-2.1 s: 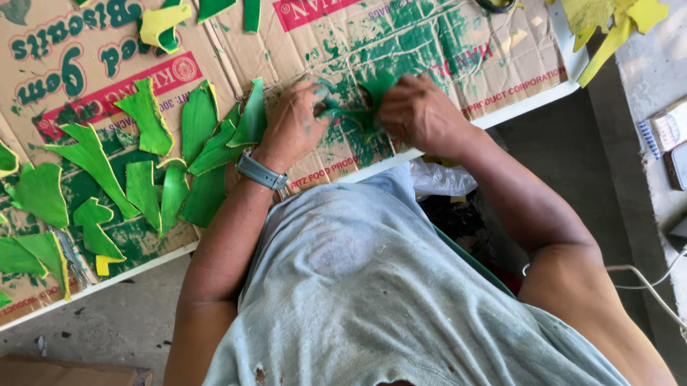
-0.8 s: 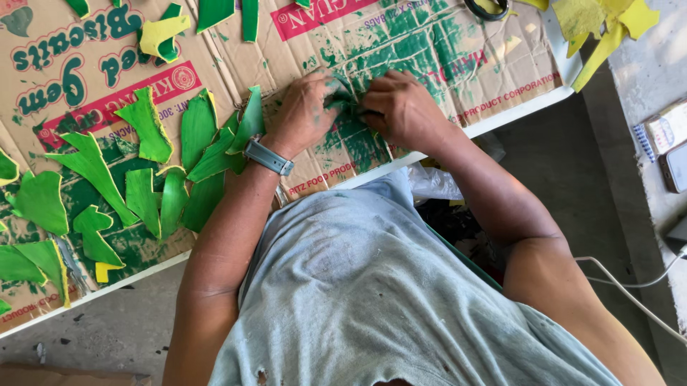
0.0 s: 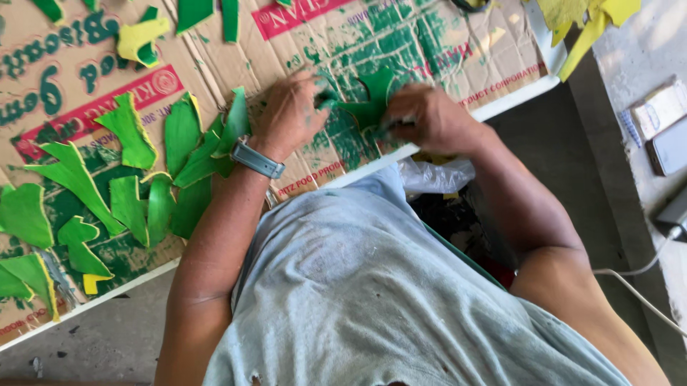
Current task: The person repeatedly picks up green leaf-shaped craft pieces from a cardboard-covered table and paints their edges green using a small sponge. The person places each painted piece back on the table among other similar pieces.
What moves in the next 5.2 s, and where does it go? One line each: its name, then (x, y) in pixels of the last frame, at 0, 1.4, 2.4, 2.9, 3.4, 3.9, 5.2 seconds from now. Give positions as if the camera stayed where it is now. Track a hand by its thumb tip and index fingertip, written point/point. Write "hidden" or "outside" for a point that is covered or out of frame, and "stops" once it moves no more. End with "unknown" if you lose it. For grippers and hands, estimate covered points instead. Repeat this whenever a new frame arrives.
small paint-soaked green sponge: (386, 129) (404, 61) (378, 132) (424, 155) (377, 132) (379, 122) (408, 27)
right hand: (390, 133)/(387, 126) (405, 67)/(408, 57) (379, 141)/(379, 130) (434, 158)/(420, 150) (387, 139)/(381, 130) (383, 123)/(384, 117) (409, 36)/(412, 25)

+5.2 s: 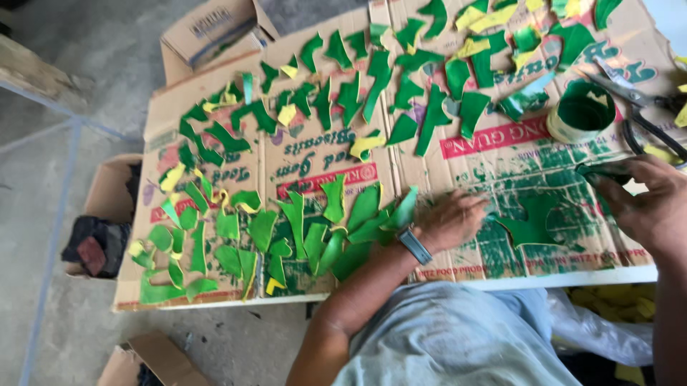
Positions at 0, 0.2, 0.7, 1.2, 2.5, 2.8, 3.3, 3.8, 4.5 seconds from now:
small paint-soaked green sponge: (597, 172) (594, 173) (608, 166) (659, 134) (585, 95) (584, 96) (579, 190) (525, 207) (527, 202)
three-pronged green craft piece: (530, 222) (524, 220) (529, 218) (386, 130) (334, 153) stops
hourglass-shaped green craft piece: (334, 199) (334, 199) (334, 199) (334, 199) (309, 182) (407, 185) (511, 211) (513, 212) (513, 202)
left hand: (483, 219)/(488, 205) (476, 225)/(484, 208) (486, 215)/(488, 198) (355, 148)/(348, 136) (317, 195)/(307, 184) (405, 203)/(405, 185) (476, 237)/(479, 219) (479, 232)/(483, 218) (481, 232)/(480, 220)
right hand: (597, 179)/(603, 170) (591, 178)/(600, 171) (607, 176)/(615, 166) (652, 145)/(666, 141) (594, 93)/(599, 86) (596, 89)/(595, 84) (570, 198)/(568, 190) (524, 216)/(526, 207) (522, 211)/(528, 206)

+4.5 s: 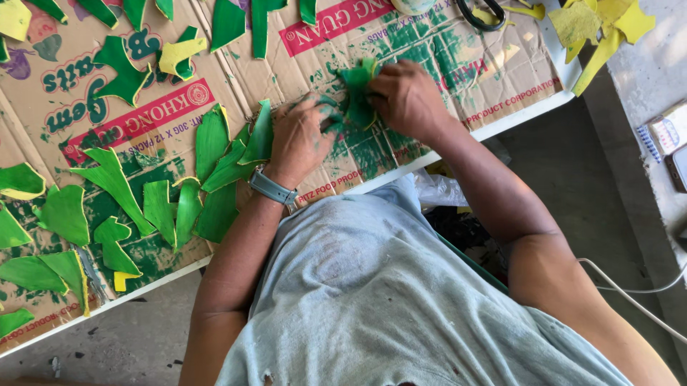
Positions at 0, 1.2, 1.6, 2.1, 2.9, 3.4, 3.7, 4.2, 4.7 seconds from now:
small paint-soaked green sponge: (370, 91) (353, 107) (378, 109) (386, 97) (417, 73) (387, 104) (374, 100) (379, 77) (362, 127)
hourglass-shaped green craft piece: (359, 94) (355, 79) (356, 87) (365, 101) (375, 68) (364, 100) (363, 105) stops
left hand: (337, 134)/(334, 121) (331, 118)/(332, 102) (333, 121)/(333, 98) (341, 131)/(342, 114) (361, 108)/(362, 93) (342, 120)/(342, 107) (341, 129)/(339, 112) (342, 129)/(339, 115) (333, 124)/(333, 105)
right hand: (368, 102)/(372, 96) (353, 113)/(355, 107) (378, 114)/(378, 106) (379, 101)/(380, 96) (418, 82)/(415, 68) (392, 102)/(384, 93) (378, 106)/(376, 95) (373, 83)/(371, 61) (365, 147)/(362, 120)

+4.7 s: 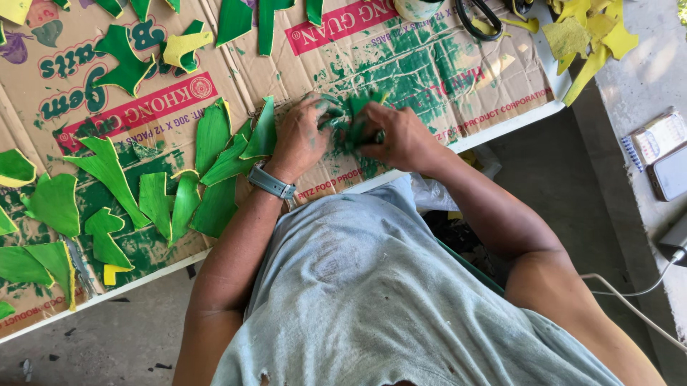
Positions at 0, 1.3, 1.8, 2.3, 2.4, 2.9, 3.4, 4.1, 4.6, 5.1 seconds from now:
small paint-soaked green sponge: (361, 131) (378, 156) (375, 142) (368, 122) (369, 99) (376, 160) (408, 57) (406, 56) (380, 87) (385, 89)
hourglass-shaped green craft piece: (361, 110) (364, 127) (362, 123) (358, 134) (360, 133) (362, 126) (361, 125) (341, 118) (76, 68) (57, 63)
left hand: (331, 128)/(332, 109) (337, 155)/(336, 134) (331, 146)/(337, 125) (341, 151)/(327, 101) (342, 151)/(329, 105) (338, 154)/(337, 126) (339, 155)/(338, 133) (309, 143)/(298, 125) (101, 108)/(73, 93) (34, 66)/(18, 53)
right hand: (363, 151)/(361, 124) (378, 167)/(378, 151) (375, 153)/(376, 131) (363, 137)/(366, 113) (364, 110)/(368, 91) (376, 171)/(379, 146) (405, 64)/(424, 40) (395, 68)/(415, 50) (386, 84)/(380, 71) (389, 84)/(383, 78)

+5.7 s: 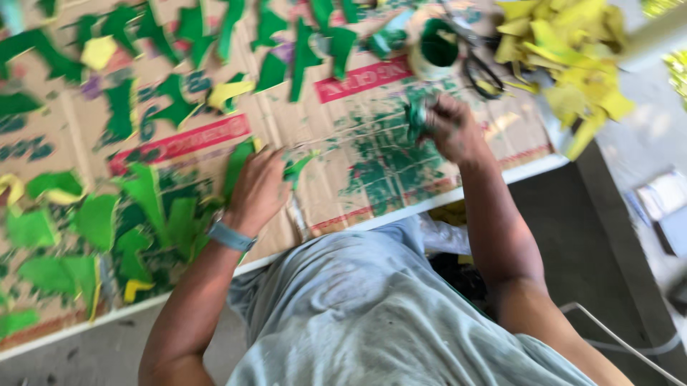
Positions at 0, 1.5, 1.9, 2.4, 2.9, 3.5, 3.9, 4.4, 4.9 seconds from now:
small paint-soaked green sponge: (416, 118) (437, 63) (435, 105) (400, 110) (376, 106) (403, 103) (382, 118) (381, 116) (394, 101)
triangular green craft piece: (297, 166) (380, 132) (369, 141) (367, 132) (356, 136) (358, 159) (368, 166) (366, 157) (376, 158)
left hand: (292, 180)/(288, 159) (378, 149)/(374, 135) (366, 151)/(357, 129) (356, 161)/(366, 125) (364, 179)/(354, 133) (355, 168)/(346, 133) (378, 155)/(382, 140) (365, 166)/(354, 119) (354, 195)/(360, 176)
right hand: (420, 111)/(421, 113) (438, 79)/(445, 62) (434, 107)/(434, 103) (404, 102)/(402, 100) (377, 103)/(377, 99) (409, 104)/(409, 96) (396, 110)/(393, 105) (386, 112)/(384, 107) (401, 95)/(398, 89)

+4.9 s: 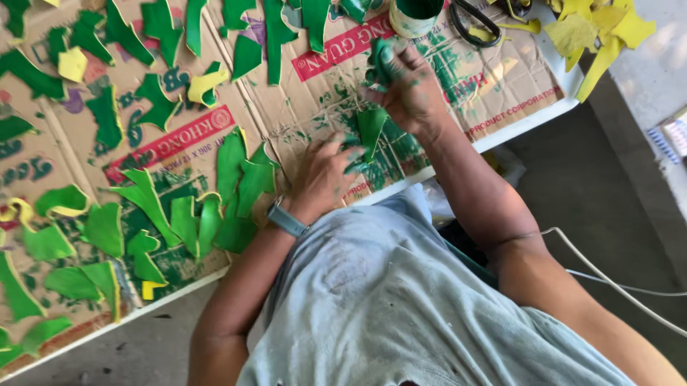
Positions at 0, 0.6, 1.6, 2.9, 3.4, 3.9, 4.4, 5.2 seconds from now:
small paint-soaked green sponge: (382, 62) (377, 125) (396, 108) (383, 146) (384, 65) (422, 85) (424, 86) (416, 91)
triangular green craft piece: (370, 128) (369, 129) (376, 124) (373, 117) (373, 117) (368, 122) (377, 128) (104, 137)
left hand: (354, 169)/(358, 148) (364, 157)/(355, 114) (361, 159)/(360, 115) (365, 160)/(355, 101) (363, 152)/(345, 93) (341, 115)/(346, 101) (351, 125)/(347, 113) (76, 131)/(77, 128)
right hand: (388, 55)/(384, 49) (375, 134)/(375, 124) (390, 114)/(388, 108) (388, 153)/(386, 143) (383, 67)/(385, 59) (424, 81)/(422, 79) stops

